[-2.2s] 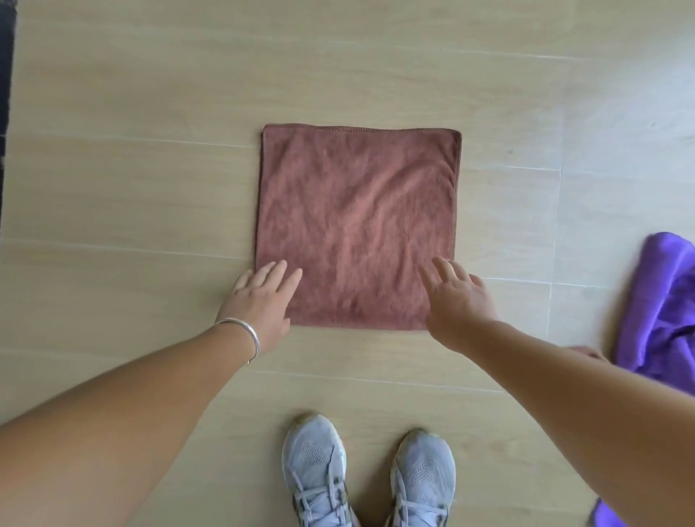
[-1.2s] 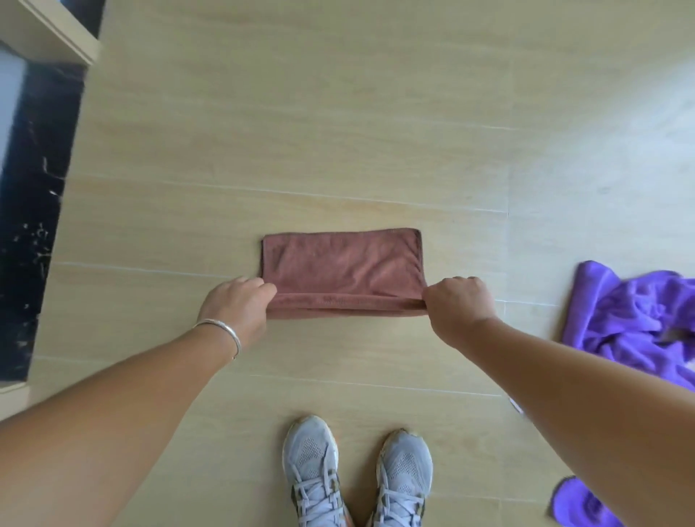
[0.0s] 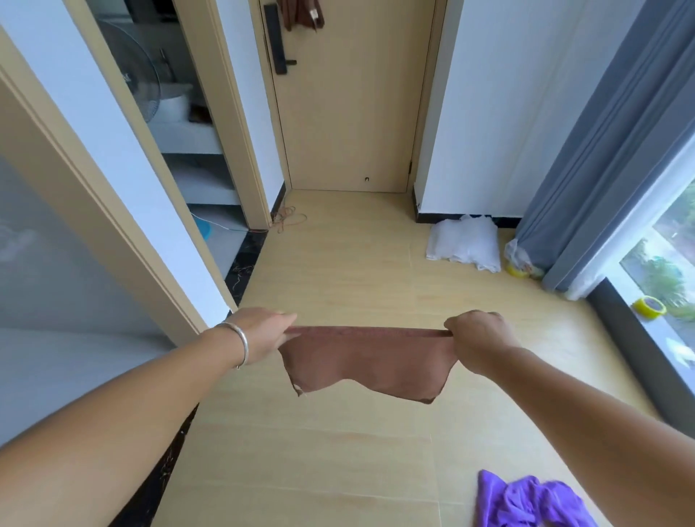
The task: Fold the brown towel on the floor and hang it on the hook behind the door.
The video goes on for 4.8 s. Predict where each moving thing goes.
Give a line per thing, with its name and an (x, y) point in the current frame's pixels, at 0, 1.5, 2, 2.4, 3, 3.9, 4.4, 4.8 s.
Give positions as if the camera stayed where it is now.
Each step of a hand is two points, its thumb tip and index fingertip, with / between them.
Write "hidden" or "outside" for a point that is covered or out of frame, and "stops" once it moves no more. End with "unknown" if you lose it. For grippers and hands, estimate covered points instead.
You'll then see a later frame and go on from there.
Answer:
brown towel: (367, 359) (373, 138) (318, 62) (309, 49) (330, 15) (317, 5) (304, 6) outside
left hand: (291, 330)/(284, 328) outside outside outside outside outside outside outside
right hand: (469, 330)/(452, 334) outside outside outside outside outside outside outside

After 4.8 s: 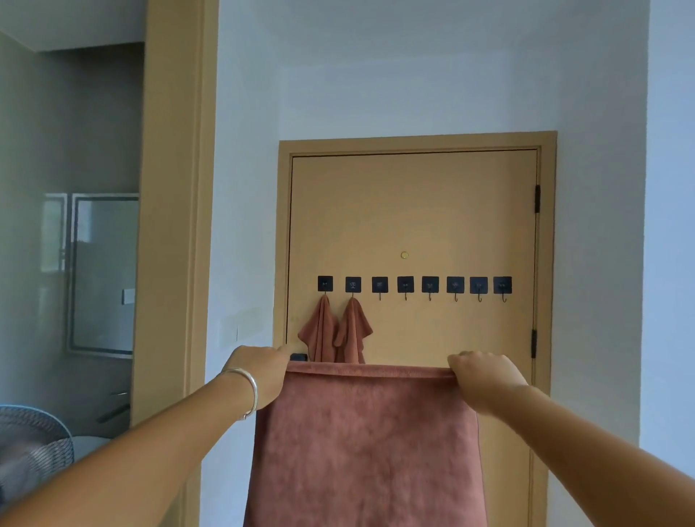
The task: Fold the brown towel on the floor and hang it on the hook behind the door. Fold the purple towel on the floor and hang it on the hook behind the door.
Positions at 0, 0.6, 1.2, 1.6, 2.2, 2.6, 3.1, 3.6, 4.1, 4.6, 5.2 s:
brown towel: (367, 451) (399, 361) (360, 315) (346, 305) (362, 298) (370, 295) (375, 300) (385, 297) (392, 294) (392, 294) hidden
left hand: (265, 364)/(286, 360) (319, 330)/(326, 328) (328, 303)/(347, 297) (344, 302)/(345, 298) (363, 301)/(356, 299) (359, 294)/(366, 288) (369, 306)/(373, 302) (366, 306)/(370, 306) (424, 306)/(428, 293) (500, 322)/(507, 305) (570, 376)/(591, 357)
right hand: (472, 374)/(458, 375) (457, 337)/(448, 341) (428, 311)/(408, 307) (417, 305)/(403, 303) (403, 300)/(391, 297) (398, 297)/(392, 289) (385, 317)/(382, 308) (401, 319)/(398, 317) (459, 313)/(455, 308) (538, 330)/(539, 322) (601, 402)/(627, 392)

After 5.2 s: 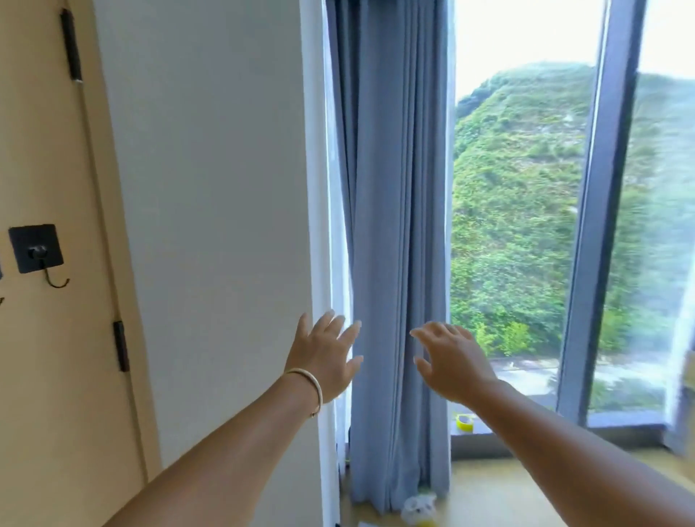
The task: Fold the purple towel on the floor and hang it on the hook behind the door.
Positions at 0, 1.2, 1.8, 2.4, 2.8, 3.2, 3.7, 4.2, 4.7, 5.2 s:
left hand: (359, 351)/(356, 314) outside outside outside outside unknown

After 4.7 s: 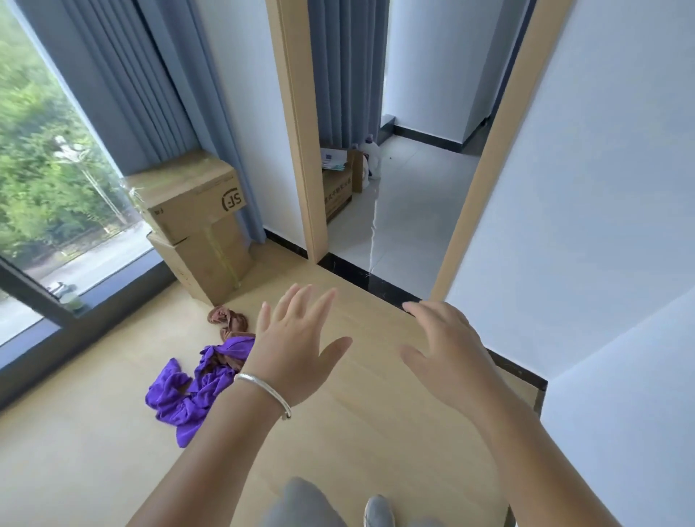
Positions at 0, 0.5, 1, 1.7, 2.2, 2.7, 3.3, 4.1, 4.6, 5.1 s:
purple towel: (235, 348) (235, 348) (235, 348) (235, 348) (235, 348) (244, 355) (212, 350) (93, 462) (209, 526) (209, 526)
left hand: (348, 331)/(333, 283) (228, 265)/(200, 237) (167, 251)/(139, 241) (210, 293)/(197, 286) (220, 336)/(217, 332) (220, 353)/(218, 351) (179, 346)/(175, 346) (45, 465)/(54, 462) (227, 518)/outside (270, 488)/(262, 499)
right hand: (402, 340)/(405, 298) (284, 259)/(280, 229) (214, 242)/(203, 219) (238, 285)/(233, 268) (253, 333)/(253, 317) (263, 346)/(262, 339) (236, 309)/(234, 314) (107, 337)/(113, 336) (246, 442)/(241, 447) (237, 450)/(223, 473)

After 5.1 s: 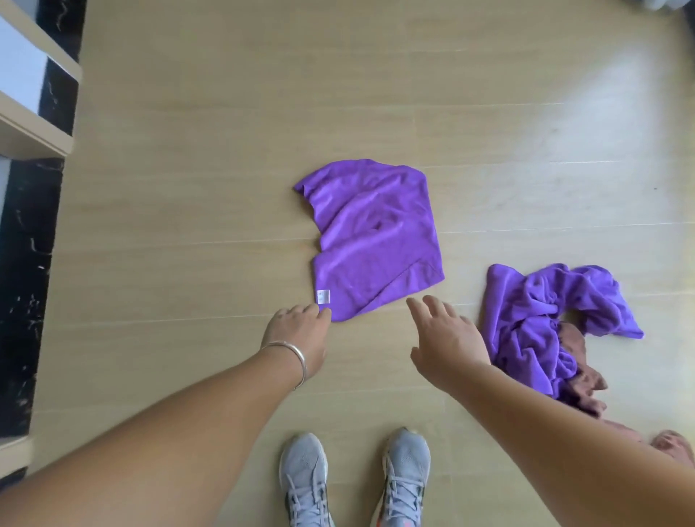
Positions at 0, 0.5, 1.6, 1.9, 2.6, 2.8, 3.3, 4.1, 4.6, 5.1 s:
purple towel: (375, 234) (372, 235) (325, 357) (285, 391) outside outside (296, 266) (303, 327) (311, 310) (311, 307)
left hand: (322, 333)/(325, 311) (338, 323)/(340, 295) (243, 425)/(258, 416) (160, 386)/(182, 382) outside outside (139, 363)/(180, 333) (218, 334)/(218, 339) (266, 343)/(261, 318) (272, 379)/(286, 350)
right hand: (421, 337)/(411, 293) (403, 296)/(391, 274) (445, 514)/(437, 474) (432, 359)/(415, 348) outside outside (417, 352)/(407, 351) (373, 303)/(375, 303) (354, 318)/(352, 301) (364, 366)/(350, 337)

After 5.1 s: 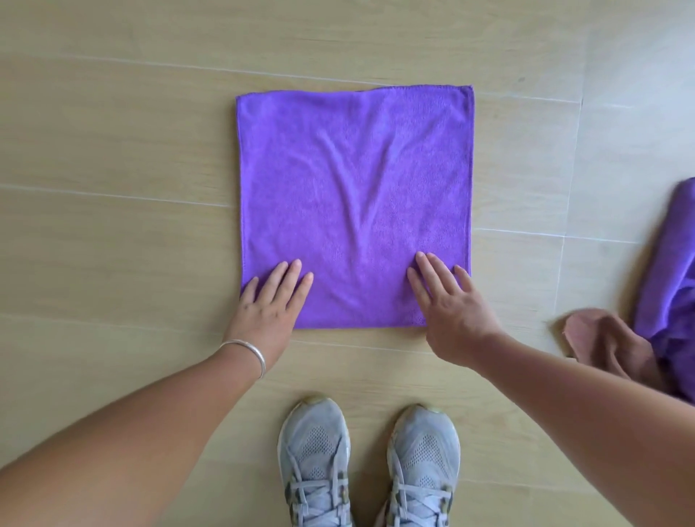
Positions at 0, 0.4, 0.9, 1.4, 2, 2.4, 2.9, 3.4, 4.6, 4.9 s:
purple towel: (356, 206) (355, 205) (375, 208) hidden hidden hidden hidden hidden hidden hidden
left hand: (280, 313)/(306, 271) (252, 291)/(277, 279) (131, 187)/(206, 184) unknown
right hand: (431, 315)/(415, 266) (455, 286)/(436, 280) (668, 196)/(591, 201) unknown

